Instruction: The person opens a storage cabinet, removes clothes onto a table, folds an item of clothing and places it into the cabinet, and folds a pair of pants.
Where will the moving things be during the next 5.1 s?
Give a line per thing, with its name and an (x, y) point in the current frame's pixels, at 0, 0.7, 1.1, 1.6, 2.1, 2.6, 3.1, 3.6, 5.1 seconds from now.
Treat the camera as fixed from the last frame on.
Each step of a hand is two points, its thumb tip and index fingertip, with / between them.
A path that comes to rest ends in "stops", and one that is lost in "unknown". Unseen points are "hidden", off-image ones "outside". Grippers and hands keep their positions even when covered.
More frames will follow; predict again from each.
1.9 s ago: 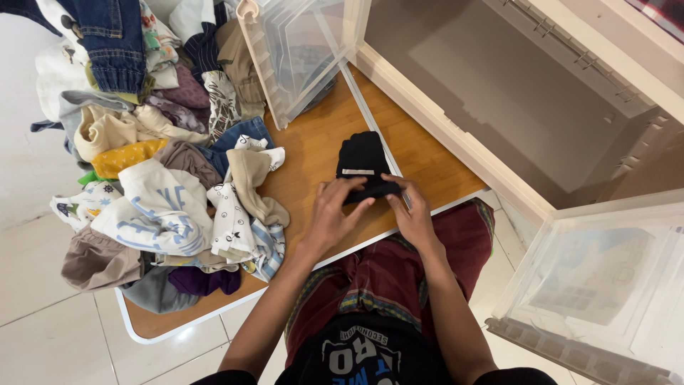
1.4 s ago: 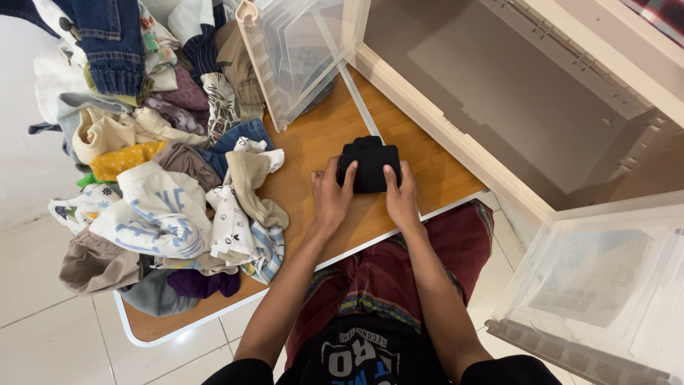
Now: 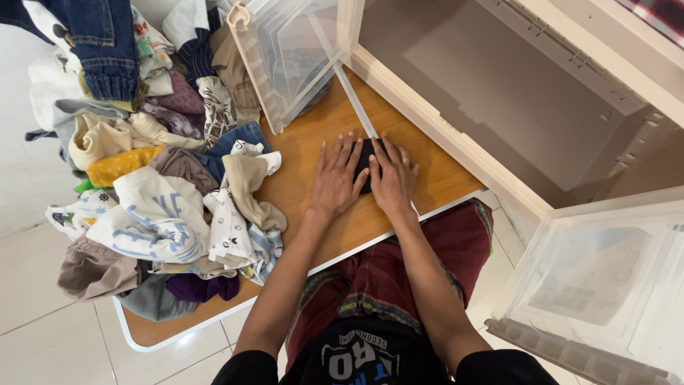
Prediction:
small black garment: (367, 165) (367, 164) (366, 163) (366, 164) (370, 170) (372, 177) (371, 177) (378, 170) (420, 57)
left hand: (365, 170)/(359, 141) (365, 167)/(358, 138) (363, 166)/(356, 138) (356, 162)/(334, 157) (352, 153)/(335, 145) (362, 149)/(355, 158) (360, 147)/(356, 164) (350, 142)/(350, 151) (387, 96)/(380, 65)
right hand: (374, 160)/(375, 142) (374, 162)/(379, 140) (374, 160)/(377, 138) (383, 159)/(394, 160) (387, 158)/(391, 163) (388, 151)/(382, 169) (390, 151)/(384, 170) (402, 144)/(390, 157) (437, 73)/(433, 73)

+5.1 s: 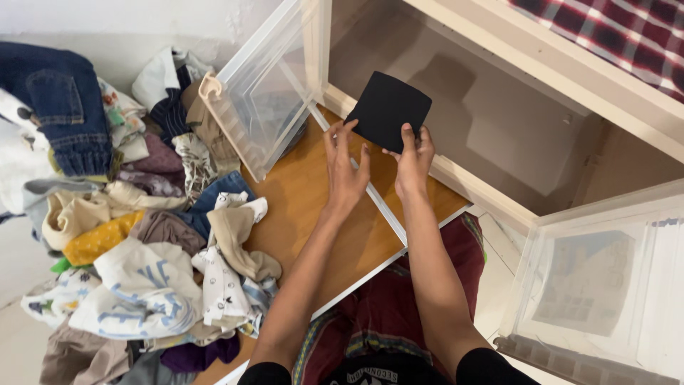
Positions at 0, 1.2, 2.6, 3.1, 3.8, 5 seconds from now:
small black garment: (389, 111) (350, 66) (351, 76) stops
small gray jeans: (282, 128) (282, 128) (282, 128) (282, 128) (282, 128) (324, 181)
left hand: (363, 148)/(352, 121) (361, 93)/(349, 74) (342, 168)/(339, 156) (345, 209)/(337, 184) (304, 167)/(286, 146) (303, 186)/(293, 175)
right hand: (407, 122)/(403, 120) (357, 77)/(364, 85) (343, 159)/(338, 154) (343, 193)/(339, 184) (306, 147)/(308, 127) (338, 190)/(354, 167)

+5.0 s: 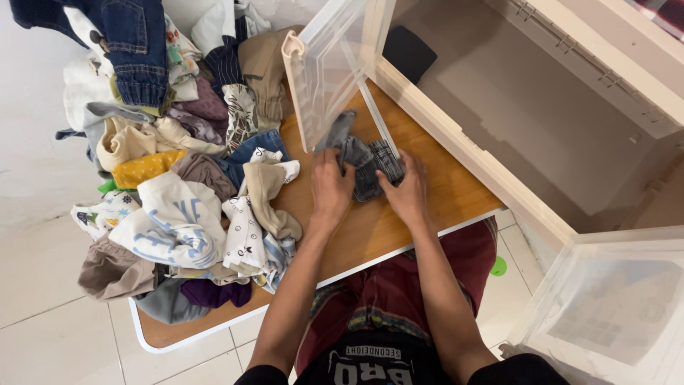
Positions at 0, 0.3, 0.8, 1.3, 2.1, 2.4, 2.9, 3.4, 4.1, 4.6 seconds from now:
small gray jeans: (361, 160) (370, 171) (380, 181) (391, 211) (382, 205) (377, 200) stops
translucent cabinet door with beige latch: (340, 59) (330, 57) (318, 45) stops
left hand: (345, 163)/(337, 149) (331, 161)/(322, 156) (341, 200)/(340, 202) (352, 207)/(334, 203) (331, 209)/(326, 231) (349, 210)/(332, 200) (374, 210)/(355, 181) (373, 234)/(342, 207) (367, 256)/(354, 243) (356, 221)/(324, 197)
right hand: (378, 172)/(398, 152) (398, 179)/(403, 172) (450, 178)/(459, 165) (491, 188)/(467, 175) (390, 184)/(398, 160) (387, 182)/(396, 156) (385, 175)/(395, 148) (384, 170)/(392, 143) (381, 173)/(388, 144) (382, 180)/(387, 150)

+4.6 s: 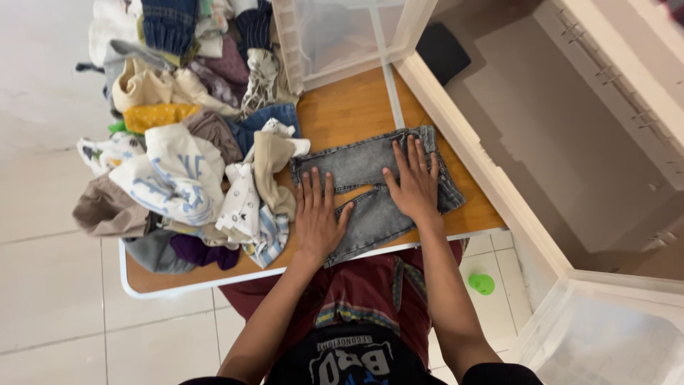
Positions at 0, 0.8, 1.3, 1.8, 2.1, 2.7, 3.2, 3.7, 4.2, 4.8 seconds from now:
left hand: (352, 204)/(326, 174) (361, 202)/(340, 170) (350, 207)/(326, 177) (360, 191)/(342, 162) (350, 193)/(330, 164) (357, 206)/(350, 175) (352, 212)/(333, 181) (348, 238)/(339, 202) (338, 278)/(342, 228) (334, 243)/(331, 233)
right hand: (386, 171)/(398, 143) (359, 183)/(359, 159) (372, 176)/(379, 147) (361, 176)/(359, 150) (395, 158)/(407, 138) (351, 194)/(360, 166) (382, 179)/(400, 152) (393, 179)/(417, 152) (396, 185)/(411, 160) (411, 226)/(425, 176)

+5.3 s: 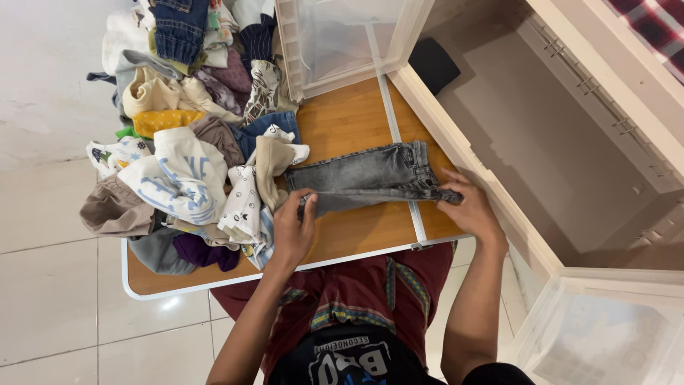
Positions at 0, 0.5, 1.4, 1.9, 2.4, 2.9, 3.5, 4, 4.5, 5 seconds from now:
left hand: (315, 197)/(312, 193) (306, 178)/(294, 164) (307, 177)/(296, 158) (304, 174)/(295, 161) (310, 183)/(298, 175) (327, 174)/(321, 174) (319, 190)/(320, 183) stops
right hand: (439, 206)/(437, 194) (437, 169)/(444, 156) (424, 151)/(443, 134) (370, 157)/(372, 147) (366, 163)/(369, 153) (374, 153)/(380, 148) (375, 152)/(383, 151) (373, 155)/(382, 150) (391, 145)/(404, 142) (393, 145)/(403, 144)

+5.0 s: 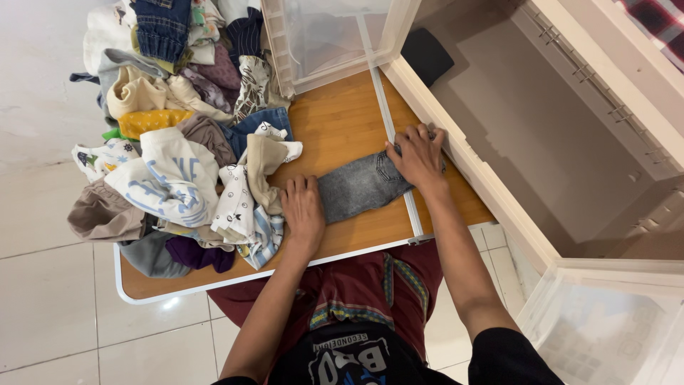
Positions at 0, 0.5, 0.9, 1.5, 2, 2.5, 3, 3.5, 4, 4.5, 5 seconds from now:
left hand: (310, 194)/(312, 185) (311, 187)/(312, 181) (326, 185)/(328, 166) (388, 188)/(372, 156) (369, 195)/(348, 165) (344, 207)/(313, 175) (346, 207)/(315, 176) (346, 210)/(317, 178) (344, 223)/(315, 194) (316, 230)/(308, 196) (320, 223)/(321, 210)
right hand: (387, 145)/(397, 143) (388, 143)/(397, 141) (389, 142)/(396, 141) (390, 143)/(396, 143) (391, 142)/(396, 141) (392, 142)/(398, 142) (382, 146)/(386, 132) (335, 191)/(342, 160) (328, 199)/(330, 163) (331, 195)/(327, 168) (340, 205)/(341, 199)

